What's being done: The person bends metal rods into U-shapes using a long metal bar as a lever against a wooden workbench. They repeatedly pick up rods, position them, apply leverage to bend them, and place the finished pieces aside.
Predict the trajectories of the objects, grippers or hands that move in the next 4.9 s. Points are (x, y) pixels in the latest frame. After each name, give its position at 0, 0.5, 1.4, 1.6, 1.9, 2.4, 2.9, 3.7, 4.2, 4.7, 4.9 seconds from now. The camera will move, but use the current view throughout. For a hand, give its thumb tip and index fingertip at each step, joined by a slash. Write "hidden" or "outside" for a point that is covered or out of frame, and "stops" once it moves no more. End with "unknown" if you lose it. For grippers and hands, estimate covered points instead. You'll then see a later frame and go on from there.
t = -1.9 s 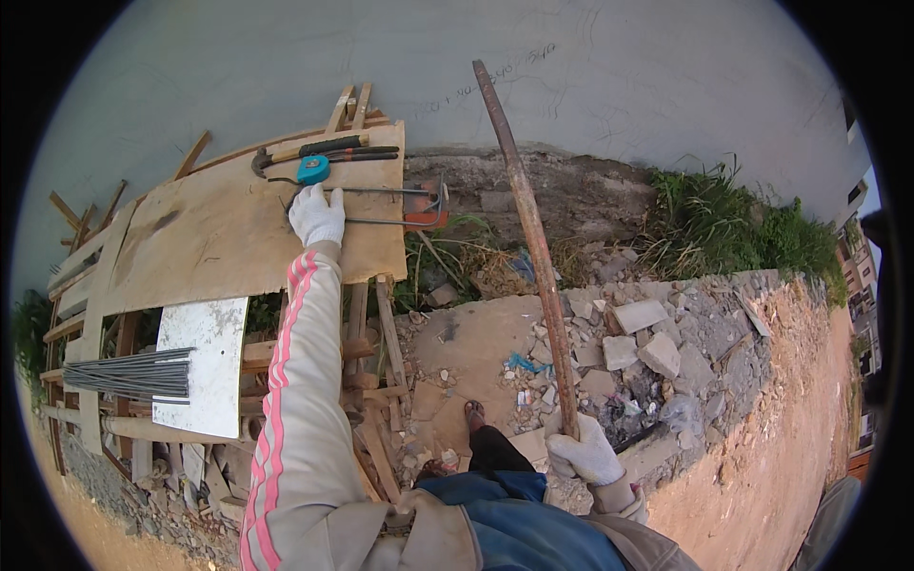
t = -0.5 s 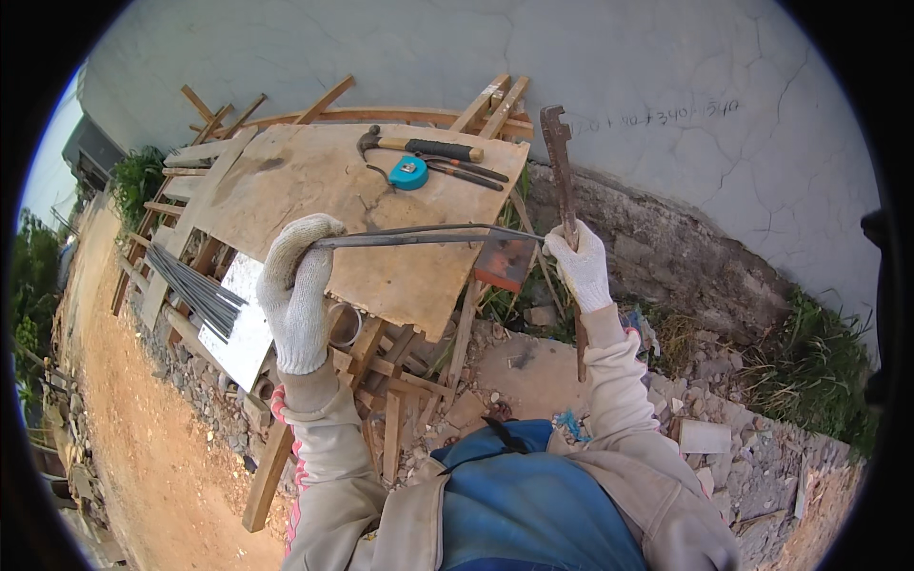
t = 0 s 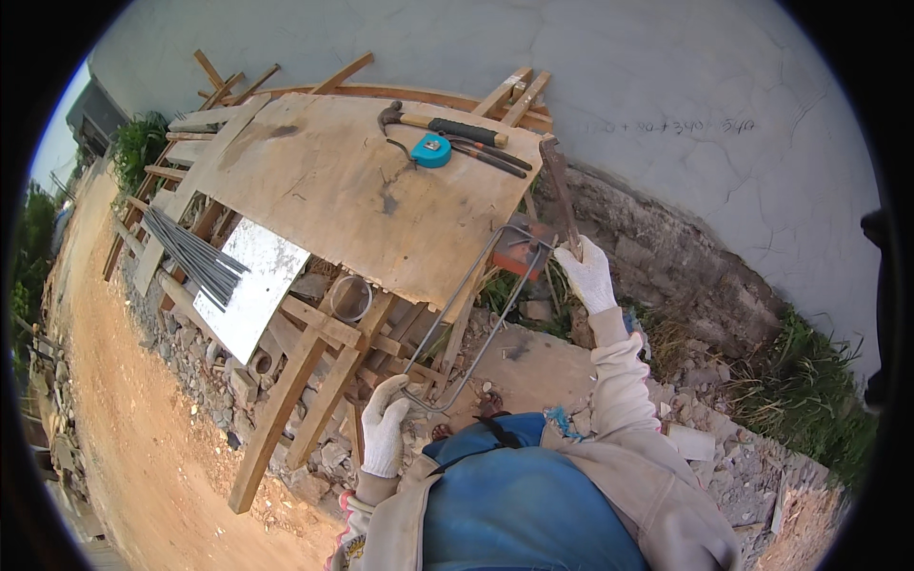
long rusty bending bar: (574, 246) (572, 244) (585, 286) (570, 292) (565, 301) (558, 301) (580, 309) (615, 267) (624, 251) (623, 241) (623, 244)
rod bent into a rectangular loop: (471, 323) (473, 317) (471, 313) (469, 317) (473, 317) (467, 312) (468, 306) (466, 307) stops
left hand: (404, 398)/(403, 376) (404, 365)/(407, 360) (416, 346)/(417, 345) (417, 346)/(418, 343) (424, 346)/(425, 345) (409, 341)/(408, 340) (398, 345)/(395, 348) (391, 346)/(390, 349) stops
right hand: (557, 252)/(563, 252) (554, 249)/(559, 251) (586, 298)/(587, 306) (569, 301)/(576, 314) (563, 307)/(566, 322) (554, 308)/(559, 321) (562, 300)/(566, 311) (620, 279)/(615, 287) (618, 262)/(631, 258) (613, 252)/(625, 243) (612, 256)/(626, 247)

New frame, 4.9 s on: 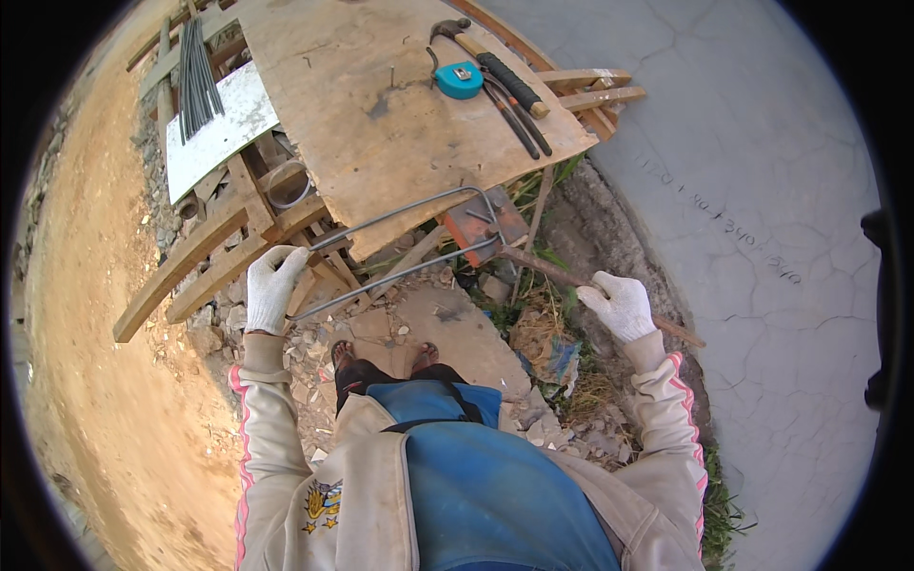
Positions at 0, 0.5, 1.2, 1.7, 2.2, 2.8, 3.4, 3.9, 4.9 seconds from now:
long rusty bending bar: (597, 290) (595, 297) (528, 364) (499, 372) (506, 381) (434, 390) (464, 399) (393, 395) (352, 380)
rod bent into a rectangular loop: (394, 247) (395, 248) (385, 257) (367, 257) (387, 253) (366, 259) (360, 259) (351, 257) (353, 265)
left hand: (302, 253)/(303, 255) (303, 246)/(306, 249) (320, 252)/(329, 258) (336, 248)/(348, 252) (336, 238)/(346, 243) (355, 244)/(368, 250) stops
right hand: (577, 294)/(598, 294) (571, 294)/(593, 298) (522, 340)/(528, 358) (492, 372)/(501, 385) (474, 501)/(458, 513) (363, 487)/(366, 485) (404, 495)/(398, 502) (338, 478)/(325, 482) (291, 446)/(287, 452)

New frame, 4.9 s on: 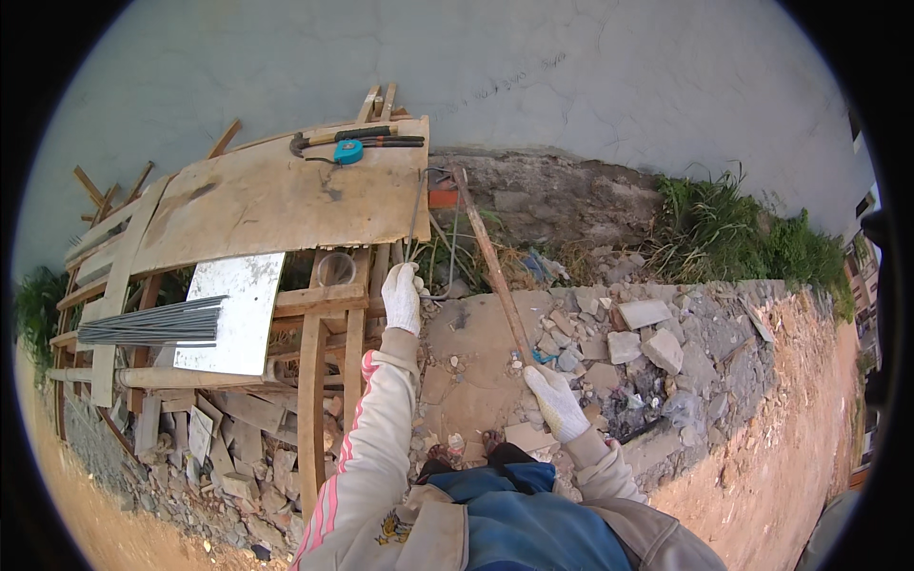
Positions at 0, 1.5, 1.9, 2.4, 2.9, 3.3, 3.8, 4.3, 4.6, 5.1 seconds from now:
long rusty bending bar: (500, 280) (544, 360) hidden hidden hidden (527, 196) (536, 215) (555, 186) (551, 191) (562, 187)
rod bent into a rectangular loop: (434, 233) (428, 517) hidden hidden hidden hidden hidden hidden hidden hidden
straight steel rod: hidden hidden hidden (142, 350) (122, 359) (217, 272) (383, 201) (435, 178) (435, 184) (431, 188)
left hand: (407, 263)/(415, 265) (447, 440)/(444, 442) (251, 330)/(253, 324) (167, 359)/(167, 364) (143, 357)/(150, 361) (296, 263)/(301, 259) (465, 208)/(469, 208) (499, 184)/(502, 189) (504, 196)/(504, 204) (380, 173)/(359, 172)
right hand: (528, 370)/(531, 386) (564, 364)/(567, 359) (547, 356)/(548, 349) (518, 320)/(523, 316) (520, 302)/(526, 300) (516, 244)/(519, 244) (550, 233)/(554, 226) (570, 209)/(582, 211) (570, 214)/(581, 217) (579, 212)/(590, 214)

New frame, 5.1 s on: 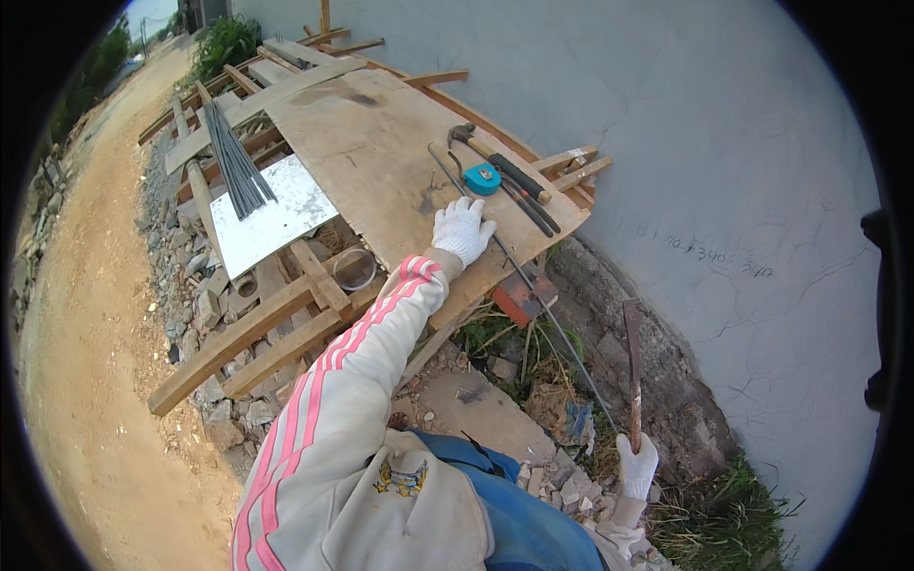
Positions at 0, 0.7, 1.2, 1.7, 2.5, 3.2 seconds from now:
long rusty bending bar: (636, 400) (642, 401) (628, 379) (614, 331) (608, 327) (612, 324)
left hand: (494, 225)/(481, 206) (499, 237)/(481, 216) (492, 233)/(471, 207) (489, 231)/(467, 205) (486, 227)/(463, 202) (607, 429)/(614, 446)
right hand: (621, 437)/(629, 447) (627, 442)/(638, 449) (635, 404)/(644, 405) (633, 342)/(640, 344) (623, 335)/(629, 336) (621, 334)/(634, 332)

